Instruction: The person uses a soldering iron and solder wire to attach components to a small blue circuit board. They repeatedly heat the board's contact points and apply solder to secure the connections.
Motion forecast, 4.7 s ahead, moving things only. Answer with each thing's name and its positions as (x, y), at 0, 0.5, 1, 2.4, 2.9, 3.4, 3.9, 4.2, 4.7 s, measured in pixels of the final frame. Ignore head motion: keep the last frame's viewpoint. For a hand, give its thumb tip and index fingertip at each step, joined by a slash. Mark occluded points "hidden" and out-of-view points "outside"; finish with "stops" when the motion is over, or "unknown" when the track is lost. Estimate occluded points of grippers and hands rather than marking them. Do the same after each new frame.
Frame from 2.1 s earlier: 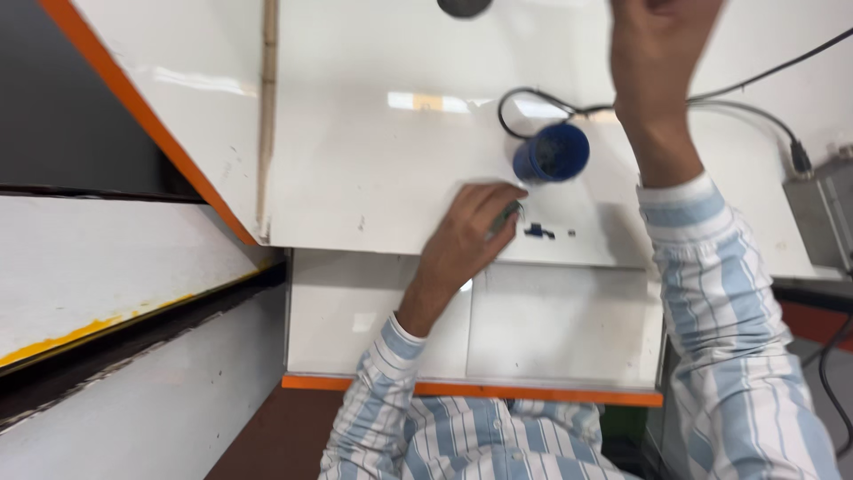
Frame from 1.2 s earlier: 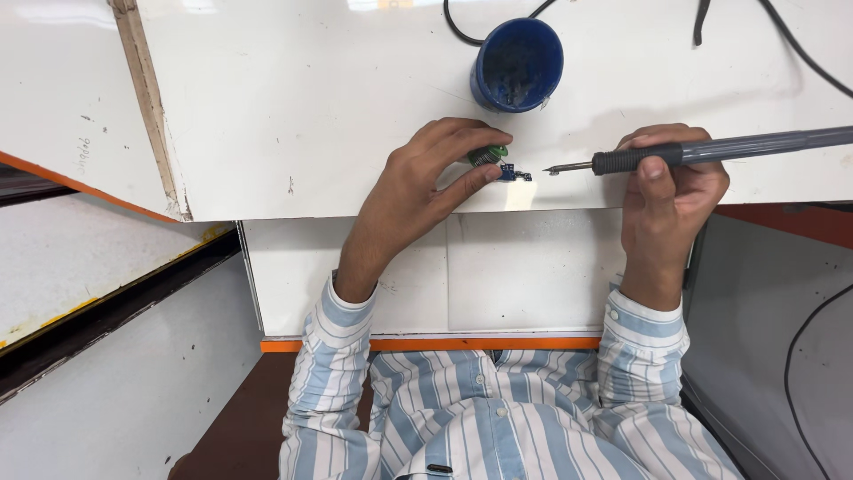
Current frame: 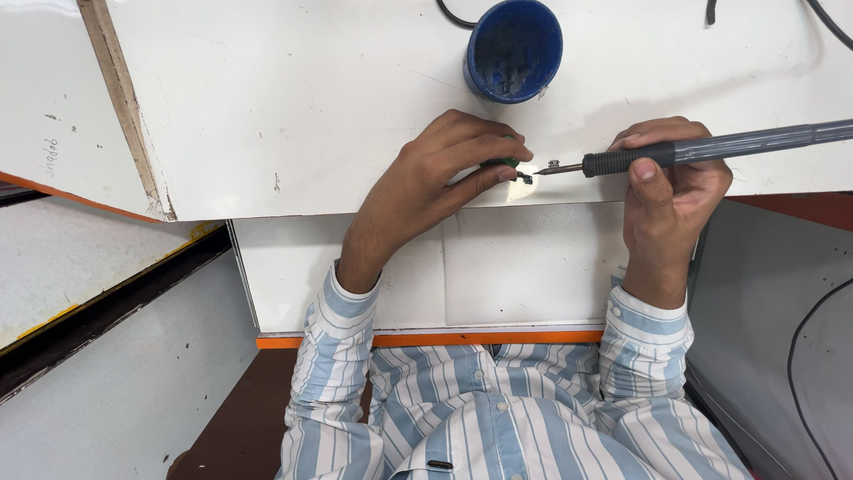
gray soldering iron: (714, 147) (702, 151) (695, 155) (683, 161) (682, 162) (680, 163) (693, 159) stops
right hand: (634, 160)/(634, 152) (622, 166)/(622, 158) (611, 166)/(615, 160) (596, 172)/(606, 163) (596, 173)/(607, 160) (595, 172)/(606, 160) (610, 170)/(620, 154) stops

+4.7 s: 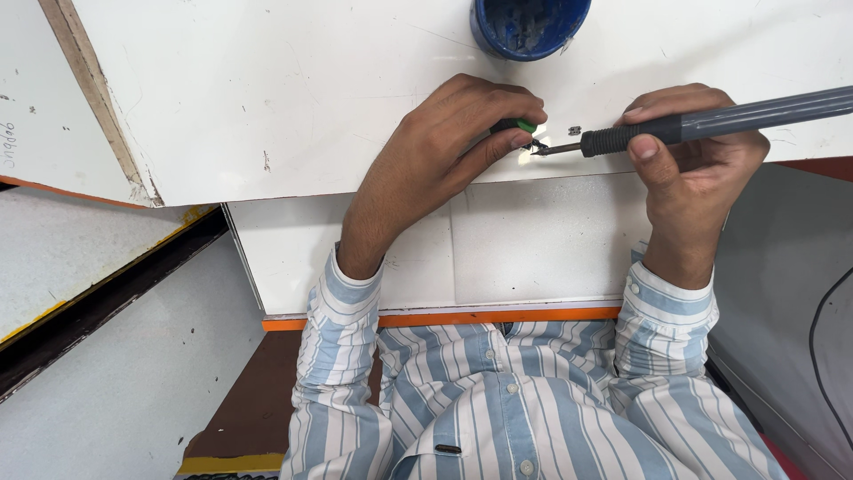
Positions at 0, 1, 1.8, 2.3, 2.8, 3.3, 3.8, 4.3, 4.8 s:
gray soldering iron: (726, 120) (731, 121) (740, 123) (733, 127) (733, 129) (751, 115) (766, 101) (771, 91) (774, 98)
green solder wire spool: (516, 127) (517, 127) (528, 133) (530, 133) (520, 128) (510, 123) (486, 96) (474, 89) (468, 98)
left hand: (525, 149)/(536, 115) (528, 151)/(536, 116) (539, 157)/(544, 123) (540, 158)/(546, 124) unknown
right hand: (632, 135)/(643, 115) (639, 133)/(650, 112) (645, 138)/(662, 113) (640, 140)/(657, 112) (639, 140)/(657, 115) (670, 128)/(679, 107) (696, 113)/(692, 105) (702, 105)/(683, 103) (693, 114)/(672, 117)

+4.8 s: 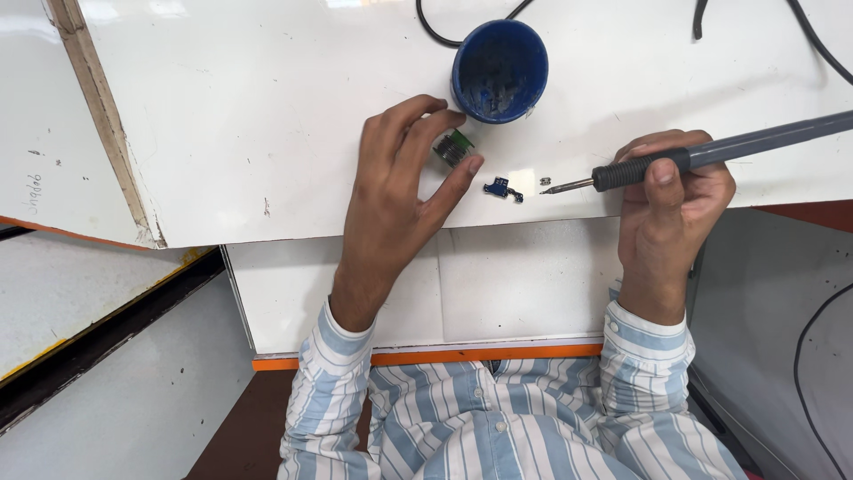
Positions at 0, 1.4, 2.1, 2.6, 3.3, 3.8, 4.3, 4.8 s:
gray soldering iron: (726, 149) (754, 152) (764, 152) (768, 159) (768, 160) (768, 160) (774, 160) (779, 166)
small blue circuit board: (503, 191) (503, 191) (503, 191) (507, 192) (507, 193) (508, 194) (517, 199) (514, 213)
tiny silver connector: (545, 181) (545, 181) (511, 200) (522, 196) (522, 196) (522, 196) (522, 196) (522, 211)
left hand: (480, 166)/(458, 127) (538, 207)/(527, 178) (512, 220)/(496, 205) (525, 220)/(510, 203) (526, 224)/(514, 203) (529, 228)/(516, 198) (514, 223)/(501, 191) (518, 235)/(507, 207)
right hand: (657, 163)/(640, 165) (695, 159)/(665, 167) (724, 159)/(684, 177) (731, 166)/(690, 186) (729, 170)/(688, 188) (731, 172)/(690, 188) (747, 168)/(701, 190) (743, 173)/(711, 193)

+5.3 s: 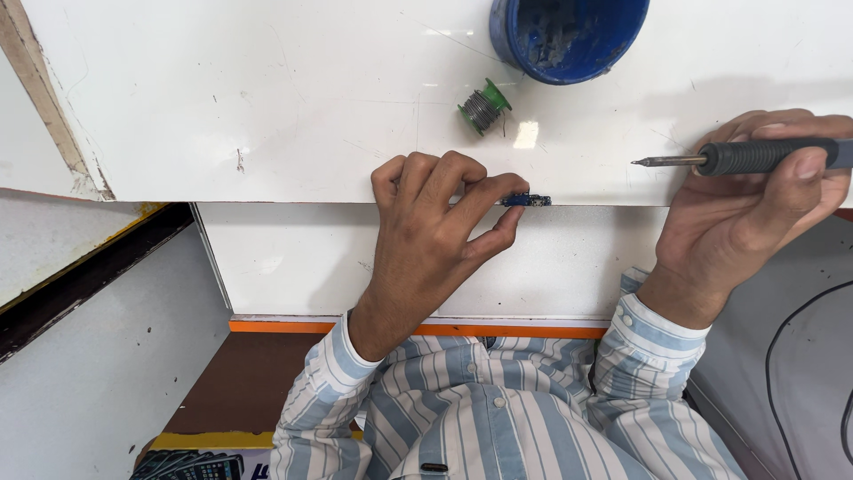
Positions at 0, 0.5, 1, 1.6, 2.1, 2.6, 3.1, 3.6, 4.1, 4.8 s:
gray soldering iron: (826, 153) (825, 156) (827, 160) (821, 156) (794, 172) (766, 186) (761, 190) stops
left hand: (522, 220)/(515, 190) (523, 223)/(514, 188) (521, 227)/(509, 192) (495, 206)/(484, 186) (516, 222)/(512, 188) (522, 223)/(515, 190) (527, 223)/(524, 190) stops
right hand: (794, 159)/(748, 171) (795, 161)/(750, 173) (796, 164)/(754, 170) (775, 163)/(732, 176) (719, 173)/(706, 166) (663, 186)/(674, 176) (652, 189)/(668, 180) stops

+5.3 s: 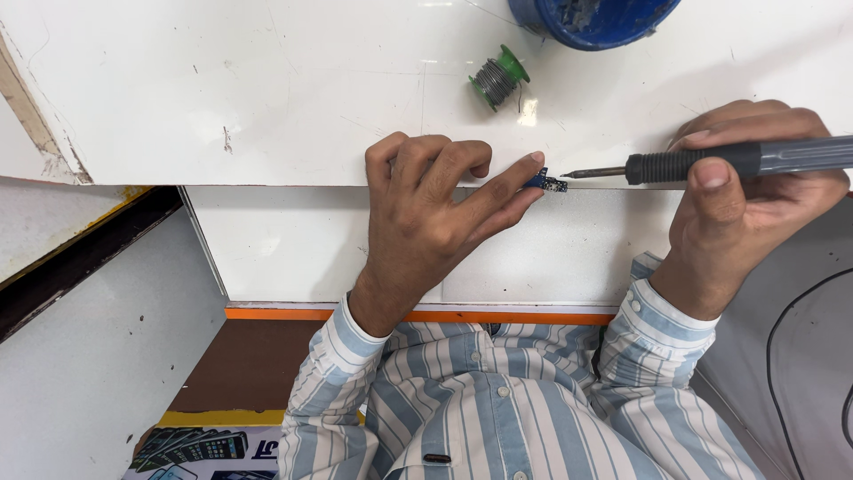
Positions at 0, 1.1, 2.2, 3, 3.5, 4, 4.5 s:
gray soldering iron: (797, 156) (818, 138) (819, 135) (803, 124) (797, 124) (803, 130) (805, 124)
tiny silver connector: (552, 185) hidden hidden (528, 206) hidden hidden hidden
left hand: (536, 201)/(535, 165) (542, 201)/(540, 173) (535, 217)/(528, 195) (514, 221)/(516, 205) (494, 200)/(501, 182) (491, 185)/(511, 156) (483, 181)/(484, 149)
right hand: (696, 159)/(705, 144) (747, 138)/(734, 134) (752, 134)/(733, 138) (741, 123)/(724, 136) stops

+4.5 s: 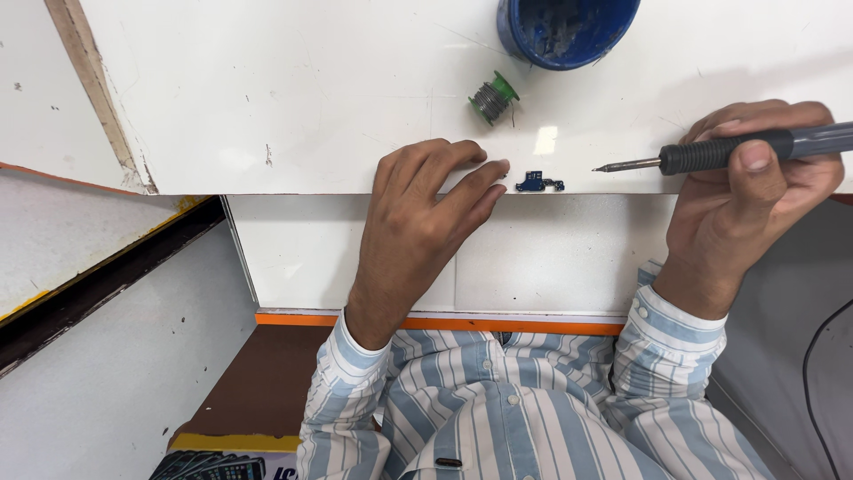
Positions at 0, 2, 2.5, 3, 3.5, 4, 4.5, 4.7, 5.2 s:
gray soldering iron: (810, 140) (669, 82) (649, 91) (671, 93) (733, 71) (766, 49) (784, 88) (779, 108) (793, 138)
left hand: (497, 199)/(496, 168) outside outside unknown
right hand: (744, 143)/(727, 151) (593, 90)/(589, 88) (578, 99)/(574, 96) (603, 99)/(599, 96) (646, 75)/(636, 73) (702, 46)/(690, 49) (714, 88)/(701, 86) (712, 110)/(697, 111) (726, 143)/(705, 141)

